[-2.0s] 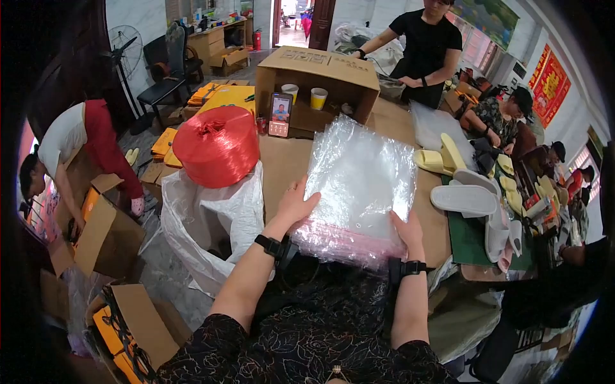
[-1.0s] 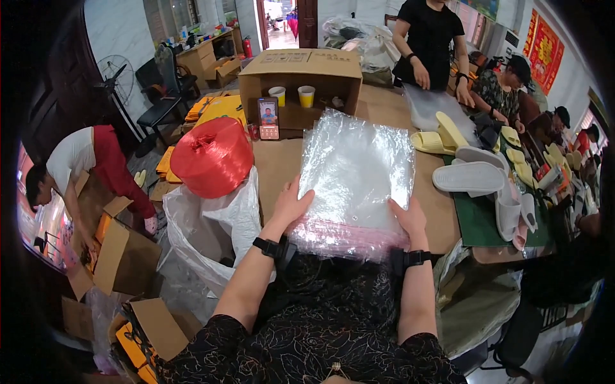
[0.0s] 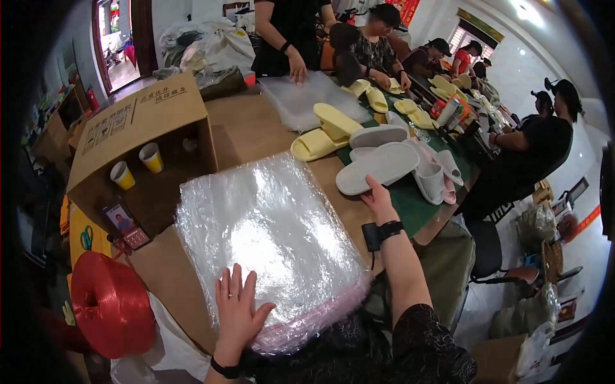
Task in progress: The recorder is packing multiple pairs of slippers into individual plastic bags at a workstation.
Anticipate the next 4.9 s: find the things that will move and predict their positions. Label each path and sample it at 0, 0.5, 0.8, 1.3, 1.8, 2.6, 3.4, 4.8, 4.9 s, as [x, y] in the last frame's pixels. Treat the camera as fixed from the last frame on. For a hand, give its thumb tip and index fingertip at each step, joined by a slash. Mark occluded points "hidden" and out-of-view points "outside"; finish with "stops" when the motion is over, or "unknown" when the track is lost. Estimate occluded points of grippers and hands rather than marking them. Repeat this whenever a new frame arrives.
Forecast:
light grey slipper: [378, 168] [378, 131] [395, 151] [310, 232] [218, 340] [253, 278] [270, 244] [262, 288] [263, 282]
light grey slipper: hidden [400, 99] [347, 205] [273, 270] [273, 270] [265, 239] [293, 210] [307, 262] [307, 262]
left hand: [272, 306]/[251, 276] [266, 302]/[246, 274] [266, 297]/[246, 270] [271, 293]/[251, 264] [258, 292]/[247, 269] [268, 290]/[248, 263] stops
right hand: [365, 175]/[363, 179] [391, 157]/[392, 142] [434, 188]/[424, 148] [343, 231]/[328, 201] [263, 350]/[242, 332] [258, 270]/[262, 262] [278, 231]/[288, 226] [281, 314]/[285, 288] [285, 307]/[288, 286]

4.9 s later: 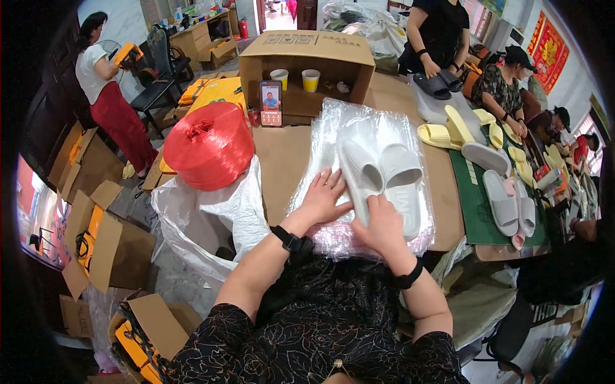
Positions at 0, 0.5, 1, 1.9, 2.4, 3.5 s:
light grey slipper: [360, 180] [435, 162] [436, 171] [438, 176] [432, 172] [459, 219]
light grey slipper: [401, 187] [401, 187] [401, 187] [401, 187] [401, 187] [429, 238]
right hand: [356, 220]/[371, 204] [446, 197]/[435, 188] [442, 196]/[421, 192] [439, 194]/[449, 185] [425, 176]/[432, 179] [451, 236]/[449, 236]

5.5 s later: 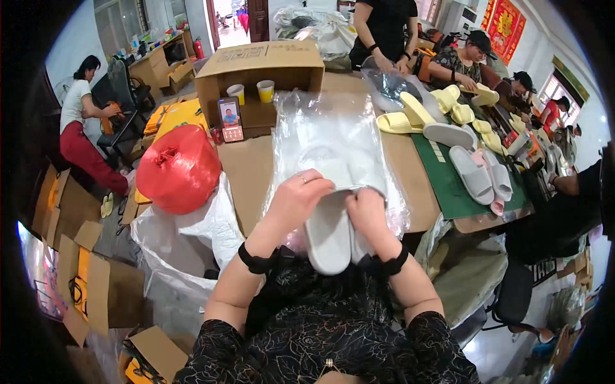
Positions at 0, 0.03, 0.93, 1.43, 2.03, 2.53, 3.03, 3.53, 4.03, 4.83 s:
light grey slipper: [366, 190] [368, 187] [345, 165] [346, 168] [354, 161] [350, 152] [350, 170] [360, 169] [356, 180] [348, 179]
light grey slipper: [327, 211] [329, 207] [299, 181] [298, 186] [310, 177] [316, 174] [304, 179] [316, 173] [318, 171] [310, 158]
clear plastic bag: [330, 154] [329, 154] [316, 165] [315, 165] [320, 158] [326, 160] [321, 173] [334, 175] [337, 177] [327, 181]
left hand: [327, 191]/[330, 186] [330, 194]/[334, 188] [331, 211]/[339, 206] [327, 188]/[333, 184] [338, 208]/[344, 205] [284, 170]/[312, 170] [308, 206]/[332, 213] [307, 240]/[312, 256] [334, 165]/[320, 166] [330, 162]/[325, 164]
right hand: [343, 196]/[353, 203] [344, 194]/[354, 201] [313, 180]/[322, 176] [318, 184]/[323, 181] [332, 170]/[342, 176] [346, 166]/[343, 172] [331, 174]/[339, 176] [323, 185]/[335, 170] [364, 213]/[360, 200] [378, 186]/[384, 177]

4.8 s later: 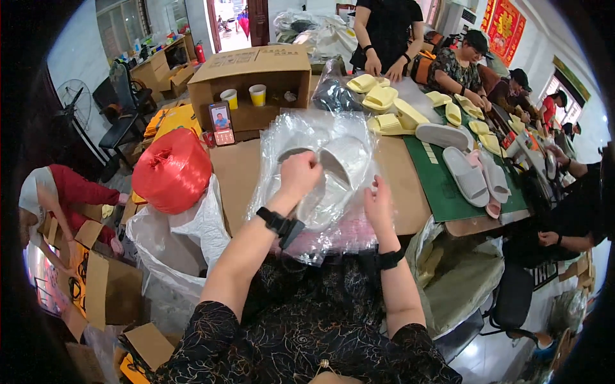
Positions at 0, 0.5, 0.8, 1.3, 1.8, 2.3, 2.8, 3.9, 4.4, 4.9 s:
light grey slipper: [336, 180] [185, 228] hidden hidden hidden hidden hidden hidden hidden hidden
light grey slipper: [299, 159] [170, 230] hidden hidden hidden hidden hidden hidden hidden hidden
light grey slipper: [466, 176] [466, 176] [466, 176] [466, 176] [466, 176] [466, 176] [461, 170] [322, 182] stops
light grey slipper: [495, 179] [495, 179] [495, 179] [495, 179] [495, 179] [495, 179] [495, 179] [365, 175] [355, 180] [359, 181]
clear plastic bag: [315, 182] [187, 242] [177, 264] hidden hidden hidden hidden hidden hidden hidden
left hand: [318, 164]/[313, 165] [171, 242]/[179, 239] [171, 258]/[182, 255] [199, 282]/[202, 281] [222, 210]/[216, 189] [317, 213]/[319, 193] [320, 215]/[319, 195] [334, 228]/[328, 196] [327, 219]/[324, 193] [319, 215]/[320, 195]
right hand: [367, 188]/[375, 178] [333, 201]/[341, 186] [334, 200]/[342, 184] [332, 201]/[341, 185] [331, 200]/[339, 187] [451, 178]/[464, 177] [468, 178]/[469, 178] [377, 136]/[375, 134] [356, 172]/[363, 167] [335, 175]/[350, 172]

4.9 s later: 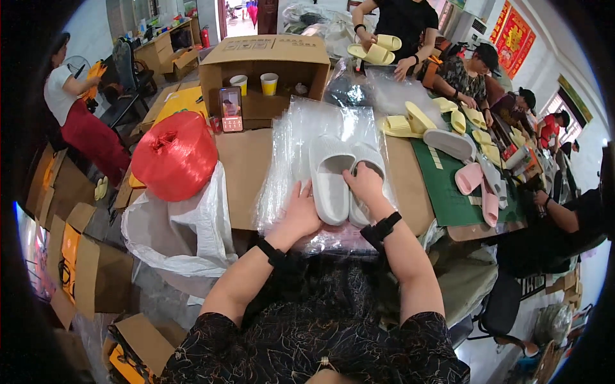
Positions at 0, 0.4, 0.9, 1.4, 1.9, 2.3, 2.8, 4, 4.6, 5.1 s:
light grey slipper: [331, 180] [357, 185] [390, 236] [368, 255] [346, 260] [327, 215] [328, 164] [325, 181] stops
light grey slipper: [367, 181] [380, 171] [412, 221] [402, 228] [386, 234] [370, 202] [364, 172] [354, 186] stops
clear plastic bag: hidden hidden [327, 179] [326, 178] [329, 175] [339, 172] [342, 177] [329, 185] [331, 186] [334, 183]
left hand: [326, 213]/[327, 193] [332, 225]/[332, 200] [324, 219]/[329, 200] [329, 194]/[330, 190] [339, 205]/[345, 196] [351, 229]/[364, 223] [321, 216]/[333, 213] [260, 227]/[269, 203] [271, 207]/[275, 206] [285, 194]/[283, 181]
right hand: [343, 174]/[358, 172] [376, 179]/[376, 183] [407, 237]/[412, 222] [389, 254]/[398, 238] [369, 252]/[377, 251] [349, 209]/[356, 209] [339, 161]/[350, 164] [384, 240]/[377, 227] [386, 224]/[383, 224] [380, 214]/[382, 212]

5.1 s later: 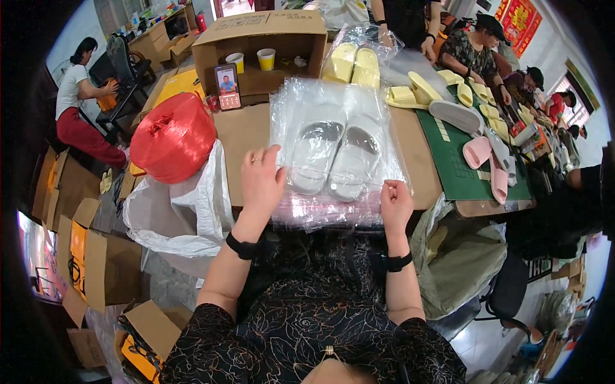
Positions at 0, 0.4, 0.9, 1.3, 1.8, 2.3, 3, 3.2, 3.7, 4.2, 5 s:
light grey slipper: [316, 151] [316, 151] [316, 151] [316, 151] [333, 138] [331, 138] [306, 128] [300, 142] [297, 144] [300, 151] [329, 152]
light grey slipper: [356, 156] [356, 156] [356, 156] [356, 156] [367, 153] [364, 152] [343, 147] [334, 159] [337, 158] [339, 156] [359, 155]
clear plastic bag: [336, 154] [337, 150] [338, 152] [339, 151] [344, 146] [342, 149] [329, 143] [321, 151] [321, 151] [323, 152] [336, 154]
left hand: [285, 167]/[283, 153] [326, 189]/[331, 167] [327, 191]/[332, 168] [333, 184]/[332, 162] [354, 145]/[335, 137] [347, 141]/[340, 140] [325, 129]/[319, 131] [321, 142]/[309, 141] [328, 139]/[311, 140] [274, 160]/[261, 164] [318, 168]/[313, 162]
right hand: [385, 186]/[388, 184] [386, 187]/[391, 179] [337, 205]/[354, 177] [353, 201]/[376, 178] [349, 203]/[374, 180] [381, 173]/[390, 162] [388, 173]/[383, 163] [388, 171]/[380, 163] [384, 172]/[383, 164] [382, 173]/[382, 164] [363, 181]/[373, 165]

